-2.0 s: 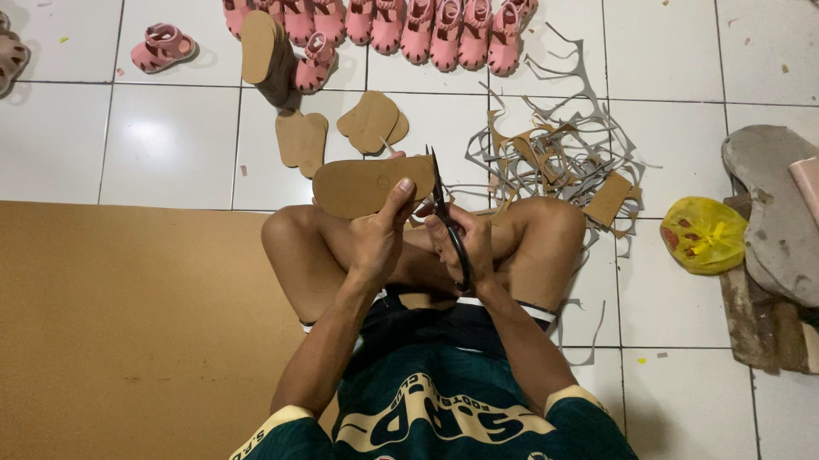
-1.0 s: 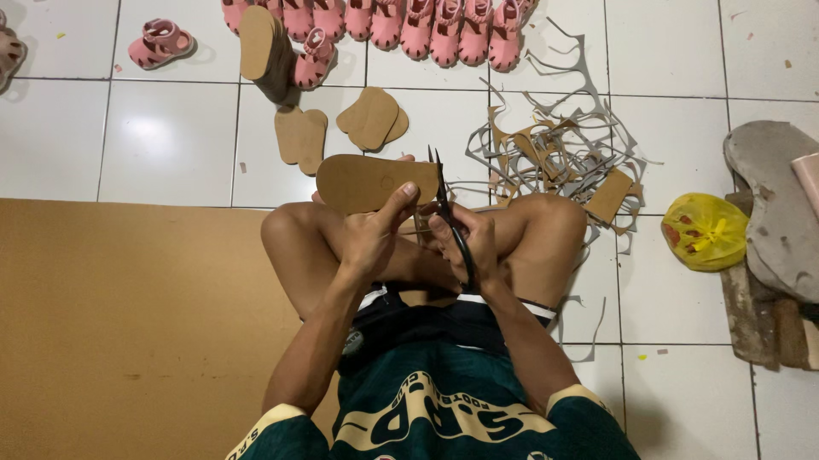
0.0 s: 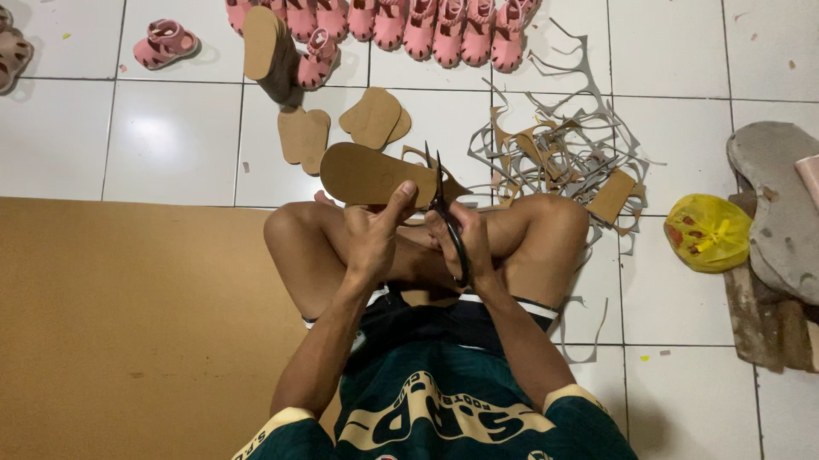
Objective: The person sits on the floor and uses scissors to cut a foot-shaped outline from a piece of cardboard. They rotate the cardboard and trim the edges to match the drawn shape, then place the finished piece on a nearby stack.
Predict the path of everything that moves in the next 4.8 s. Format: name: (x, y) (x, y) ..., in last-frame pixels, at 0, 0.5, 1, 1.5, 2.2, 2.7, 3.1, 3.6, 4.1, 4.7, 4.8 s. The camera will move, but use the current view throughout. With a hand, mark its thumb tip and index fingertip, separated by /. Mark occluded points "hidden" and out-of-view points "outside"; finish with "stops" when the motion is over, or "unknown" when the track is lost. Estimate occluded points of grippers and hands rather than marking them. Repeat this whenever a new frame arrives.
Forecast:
black scissors: (443, 211) (443, 211) (443, 213) (443, 215) (445, 221) (446, 223) (450, 220) (465, 224) (461, 229) (465, 241) (468, 238)
foot-shaped cardboard cutout: (377, 178) (375, 173) (376, 166) (375, 160) (378, 152) (379, 150) (376, 150) (381, 212) (416, 236) (299, 119) (309, 129)
cardboard piece with traced sole outline: (450, 187) (449, 184) (449, 181) (446, 179) (446, 181) (446, 180) (447, 167) (420, 159) stops
left hand: (405, 187)/(410, 184) (405, 186)/(409, 180) (408, 185)/(407, 182) (405, 183)/(404, 187) (406, 184)/(403, 184) (406, 185)/(405, 177) (400, 184)/(400, 178) (401, 191)/(393, 183) (438, 234)/(425, 228) (324, 128)/(265, 104) (329, 135)/(295, 119)
right hand: (428, 216)/(433, 227) (430, 222)/(426, 216) (429, 222)/(424, 216) (428, 226)/(427, 225) (431, 231)/(431, 231) (431, 234)/(433, 236) (438, 230)/(436, 232) (457, 232)/(446, 232) (453, 235)/(441, 233) (454, 246)/(446, 250) (455, 242)/(448, 243)

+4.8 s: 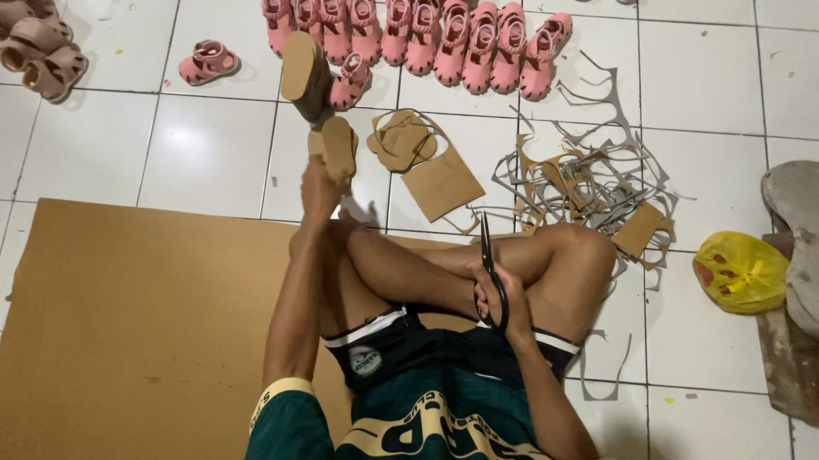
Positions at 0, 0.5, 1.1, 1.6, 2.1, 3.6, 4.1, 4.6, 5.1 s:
black scissors: (488, 263) (498, 277) (463, 271) (469, 258) (472, 257) (471, 273) (475, 274) (477, 277) (483, 289)
cardboard piece with traced sole outline: (442, 183) (453, 179) (437, 157) (443, 173) (453, 186) (439, 207) (441, 214) (444, 218) (447, 236)
left hand: (356, 154)/(324, 137) (440, 191)/(425, 134) (412, 182)/(409, 158) (416, 198)/(413, 173) (430, 212)/(426, 183) (418, 208)/(416, 191) (425, 219)/(420, 199) (429, 221)/(426, 202) (434, 215)/(410, 233)
right hand: (474, 266)/(467, 267) (476, 282)/(485, 265) (450, 278)/(449, 270) (455, 266)/(458, 263) (457, 266)/(459, 261) (451, 271)/(453, 258) (457, 271)/(454, 258) (462, 274)/(457, 266) (464, 275)/(457, 261)

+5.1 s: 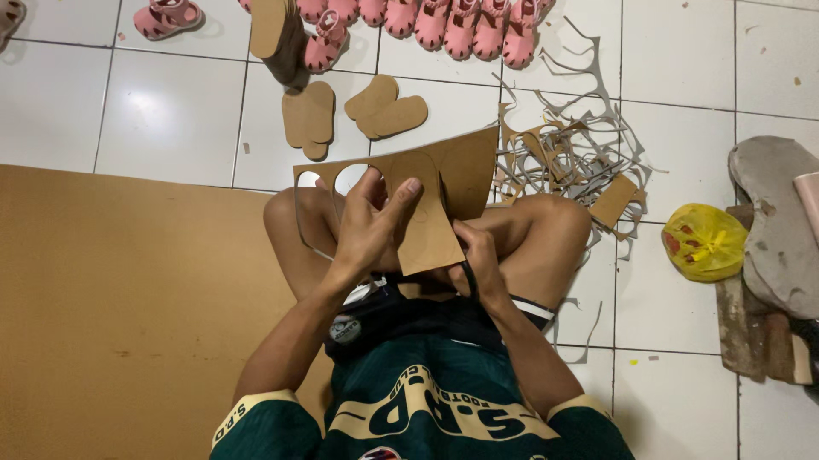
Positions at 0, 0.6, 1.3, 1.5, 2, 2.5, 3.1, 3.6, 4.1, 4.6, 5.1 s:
black scissors: (463, 258) (462, 260) (456, 240) (456, 235) (458, 234) (456, 233) (454, 230) (456, 232) (459, 215) (440, 208) (434, 200)
cardboard piece with traced sole outline: (429, 202) (430, 204) (430, 222) (431, 223) (432, 237) (429, 242) (417, 241) (408, 239) (413, 210) (377, 191) (380, 200)
left hand: (415, 183)/(391, 202) (414, 177)/(397, 198) (419, 189)/(395, 220) (417, 190)/(394, 222) (426, 201)/(396, 229) (427, 207)/(399, 234) (426, 206)/(404, 225) (427, 206)/(395, 218) (415, 251)/(417, 204) (410, 178)/(386, 150) (410, 181)/(379, 163)
right hand: (445, 245)/(438, 230) (441, 253)/(436, 235) (438, 243)/(437, 240) (437, 242)/(438, 236) (439, 237)/(442, 234) (446, 237)/(446, 234) (444, 241)/(441, 236) (443, 242)/(443, 240) (443, 219)/(446, 236) (428, 214)/(420, 220) (423, 207)/(433, 222)

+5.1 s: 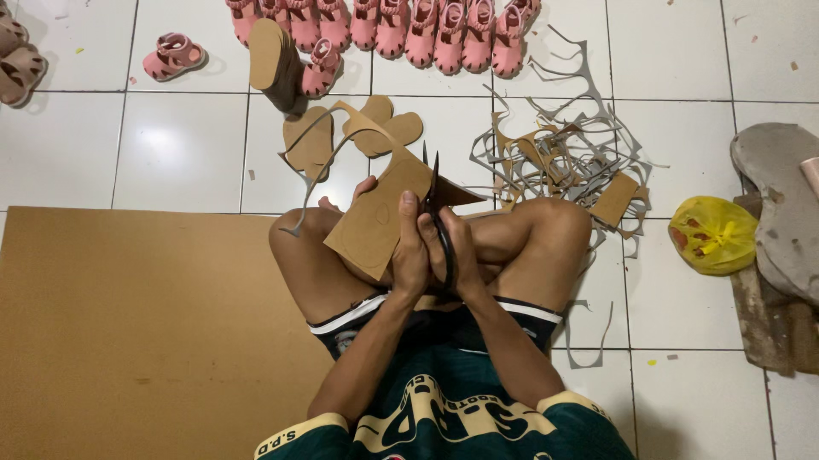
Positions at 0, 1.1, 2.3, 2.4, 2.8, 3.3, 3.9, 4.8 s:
cardboard piece with traced sole outline: (379, 215) (373, 212) (376, 207) (375, 199) (377, 195) (375, 193) (375, 178) (373, 173)
left hand: (406, 195)/(376, 179) (407, 201)/(382, 174) (407, 204)/(394, 171) (403, 198)/(396, 174) (405, 199)/(406, 196) (401, 199)/(404, 195) (402, 187)/(400, 196) (401, 192)/(398, 187)
right hand: (422, 219)/(435, 233) (428, 225)/(428, 233) (436, 231)/(428, 226) (432, 227)/(427, 226) (428, 219)/(426, 221) (432, 227)/(428, 232) stops

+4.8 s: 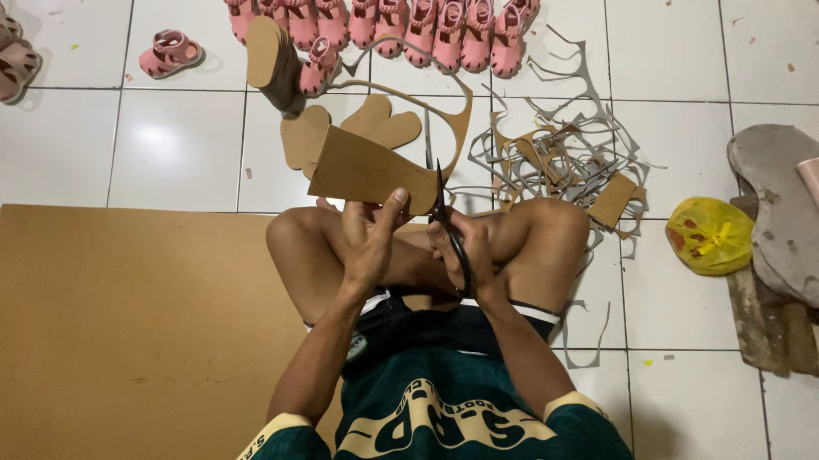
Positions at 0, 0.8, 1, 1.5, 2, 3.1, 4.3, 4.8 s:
black scissors: (442, 215) (443, 218) (443, 218) (445, 224) (439, 229) (450, 242) stops
cardboard piece with traced sole outline: (371, 172) (371, 158) (372, 155) (375, 151) (380, 160) (399, 183) (408, 196) (410, 197)
left hand: (399, 192)/(396, 186) (397, 190)/(392, 186) (399, 187)/(394, 183) (402, 186)/(399, 187) (393, 180)/(387, 169) (406, 189)/(401, 177) stops
right hand: (432, 223)/(430, 232) (431, 230)/(423, 225) (432, 230)/(425, 227) (432, 236)/(429, 232) (426, 237)/(428, 236) (432, 246)/(434, 243) (446, 235)/(438, 224) (444, 237)/(440, 235)

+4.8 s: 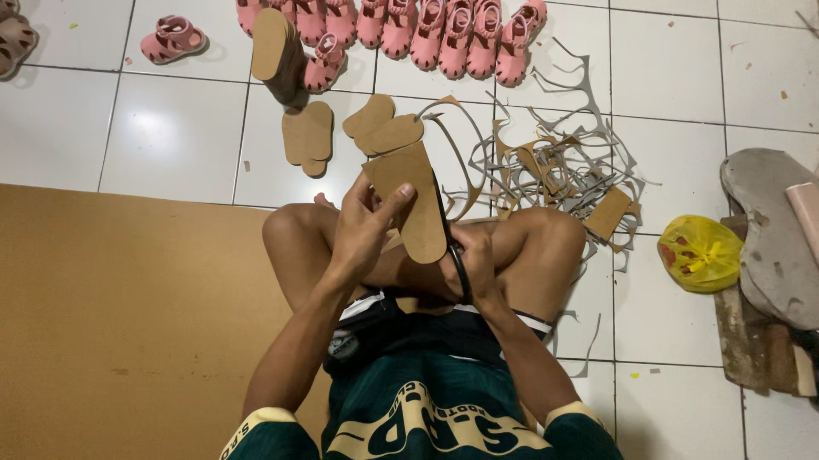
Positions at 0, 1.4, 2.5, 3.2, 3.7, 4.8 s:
black scissors: (450, 243) (452, 241) (452, 239) (452, 236) (453, 216) (438, 210)
cardboard piece with traced sole outline: (411, 199) (417, 229) (417, 240) (414, 236) (409, 193) (394, 200)
left hand: (408, 190)/(408, 177) (418, 205)/(418, 193) (424, 218)/(424, 204) (424, 215)/(423, 203) (403, 184)/(397, 153) (408, 200)/(383, 169)
right hand: (441, 241)/(437, 239) (443, 244)/(440, 235) (440, 246)/(438, 238) (440, 249)/(440, 240) (439, 221)/(433, 225) (428, 217)/(423, 225)

